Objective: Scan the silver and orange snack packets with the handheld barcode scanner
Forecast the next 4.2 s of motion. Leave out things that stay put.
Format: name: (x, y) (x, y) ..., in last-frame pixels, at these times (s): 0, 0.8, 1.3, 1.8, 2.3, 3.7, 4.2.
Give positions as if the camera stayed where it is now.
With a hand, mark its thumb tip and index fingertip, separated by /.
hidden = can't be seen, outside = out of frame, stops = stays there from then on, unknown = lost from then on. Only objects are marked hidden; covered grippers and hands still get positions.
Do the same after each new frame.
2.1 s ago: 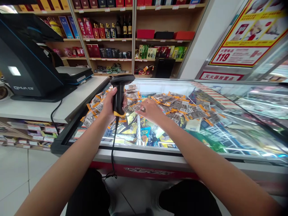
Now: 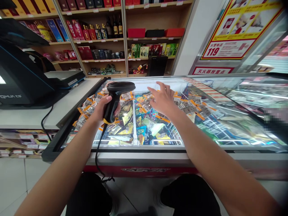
black handheld barcode scanner: (115, 98) (107, 93) (110, 94) (110, 95) (118, 100) (115, 98) (118, 102)
left hand: (112, 96)/(118, 102) (102, 86)/(113, 96) (107, 91)/(114, 98) (108, 92)/(115, 98) (118, 98)/(119, 104) (115, 96)/(118, 102) (117, 99)/(121, 108)
right hand: (149, 100)/(148, 89) (149, 99)/(151, 97) unknown

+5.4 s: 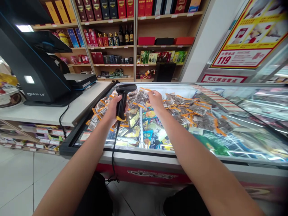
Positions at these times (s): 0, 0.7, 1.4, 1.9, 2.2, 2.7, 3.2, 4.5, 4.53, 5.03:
black handheld barcode scanner: (123, 98) (130, 104) (119, 96) (126, 99) (128, 101) (119, 96) (118, 95) (129, 102) (129, 102) (127, 100)
silver and orange snack packet: (143, 97) (153, 93) hidden hidden hidden hidden hidden hidden hidden hidden
silver and orange snack packet: hidden hidden (129, 112) (144, 98) (145, 100) hidden hidden hidden hidden hidden
silver and orange snack packet: hidden hidden hidden hidden hidden hidden (126, 114) (152, 94) (152, 95) (149, 97)
left hand: (122, 95)/(126, 103) (130, 103)/(130, 110) (117, 91)/(125, 100) (125, 97)/(128, 104) (127, 99)/(130, 107) (117, 92)/(123, 99) (114, 90)/(122, 99) (129, 102)/(129, 107) (129, 102)/(129, 107) (126, 100)/(128, 105)
right hand: (148, 93)/(148, 95) (159, 88)/(158, 90) (127, 111)/(131, 114) (149, 92)/(150, 94) (150, 93)/(151, 94) (159, 92)/(162, 90) (124, 116)/(126, 119) (158, 85)/(158, 89) (157, 85)/(158, 89) (155, 87)/(155, 90)

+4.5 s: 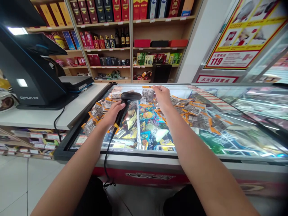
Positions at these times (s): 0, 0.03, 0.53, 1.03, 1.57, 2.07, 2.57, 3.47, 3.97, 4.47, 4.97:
black handheld barcode scanner: (125, 104) (125, 103) (123, 102) (112, 95) (112, 96) (121, 102) (128, 108) (125, 104) (121, 101) (114, 97) (118, 99)
silver and orange snack packet: hidden hidden hidden hidden (120, 120) (144, 100) (146, 106) (147, 110) (154, 100) hidden hidden
silver and orange snack packet: hidden hidden hidden hidden hidden hidden hidden hidden hidden (125, 109) (132, 101)
left hand: (125, 104)/(125, 109) (125, 103)/(125, 108) (121, 101)/(124, 107) (107, 91)/(117, 100) (108, 91)/(119, 99) (121, 100)/(123, 107) (128, 108)/(127, 113) (124, 103)/(126, 109) (119, 99)/(123, 106) (111, 93)/(117, 101) (118, 97)/(121, 102)
right hand: (153, 86)/(153, 90) (153, 86)/(153, 90) (151, 88)/(151, 91) (118, 123)/(123, 123) (117, 130)/(119, 128) (147, 89)/(146, 92) (147, 94)/(149, 98) (152, 98)/(154, 96) (150, 106)/(151, 104) (125, 105)/(129, 112) (137, 99)/(136, 101)

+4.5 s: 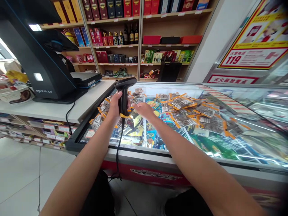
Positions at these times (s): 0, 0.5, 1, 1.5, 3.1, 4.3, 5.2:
black handheld barcode scanner: (124, 94) (128, 96) (135, 102) (137, 105) (136, 103) (122, 93) (120, 92)
silver and orange snack packet: (132, 107) (140, 99) (155, 103) (154, 107) hidden hidden hidden
left hand: (122, 90)/(126, 98) (129, 94)/(131, 99) (136, 103)/(135, 108) (138, 105)/(136, 110) (137, 104)/(136, 109) (120, 90)/(126, 96) (118, 89)/(125, 95)
right hand: (133, 103)/(136, 110) (145, 97)/(144, 100) (156, 88)/(158, 94) (153, 93)/(156, 98) (158, 87)/(156, 87) (136, 107)/(138, 104) (128, 117)/(131, 115)

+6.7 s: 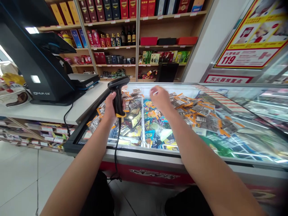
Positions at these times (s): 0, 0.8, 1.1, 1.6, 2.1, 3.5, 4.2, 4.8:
black handheld barcode scanner: (118, 94) (119, 93) (121, 95) (120, 94) (121, 95) (125, 97) (118, 95) (122, 96)
silver and orange snack packet: hidden hidden hidden (129, 108) hidden (157, 90) hidden hidden
silver and orange snack packet: hidden hidden hidden hidden hidden hidden (128, 106) (147, 102)
left hand: (115, 90)/(122, 97) (117, 91)/(122, 98) (120, 92)/(122, 100) (119, 91)/(122, 97) (121, 92)/(124, 99) (124, 95)/(128, 101) (115, 89)/(122, 96) (121, 93)/(125, 101)
right hand: (151, 94)/(151, 92) (126, 111)/(126, 107) stops

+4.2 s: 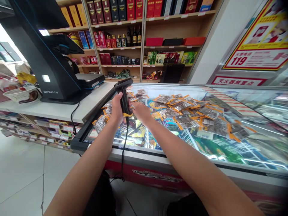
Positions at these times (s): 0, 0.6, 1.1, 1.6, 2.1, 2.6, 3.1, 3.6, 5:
black handheld barcode scanner: (124, 95) (128, 96) (141, 107) (140, 105) (126, 94) (119, 93) (120, 94) (138, 103) (125, 95)
silver and orange snack packet: (132, 106) (152, 102) (166, 100) (163, 103) hidden hidden hidden hidden hidden
silver and orange snack packet: hidden hidden hidden hidden hidden (133, 110) (146, 99) (164, 101) hidden
left hand: (121, 90)/(127, 96) (128, 93)/(131, 101) (142, 107)/(140, 111) (139, 104)/(142, 109) (123, 92)/(128, 98) (115, 89)/(122, 95) (118, 89)/(123, 95) (139, 102)/(140, 107) (124, 91)/(127, 97)
right hand: (134, 108)/(131, 106) (156, 96)/(157, 95) (168, 87)/(165, 88) (162, 88)/(157, 90) (173, 95)/(174, 93) (131, 114)/(129, 108) (143, 96)/(141, 98) (162, 91)/(164, 93) (152, 100)/(150, 98)

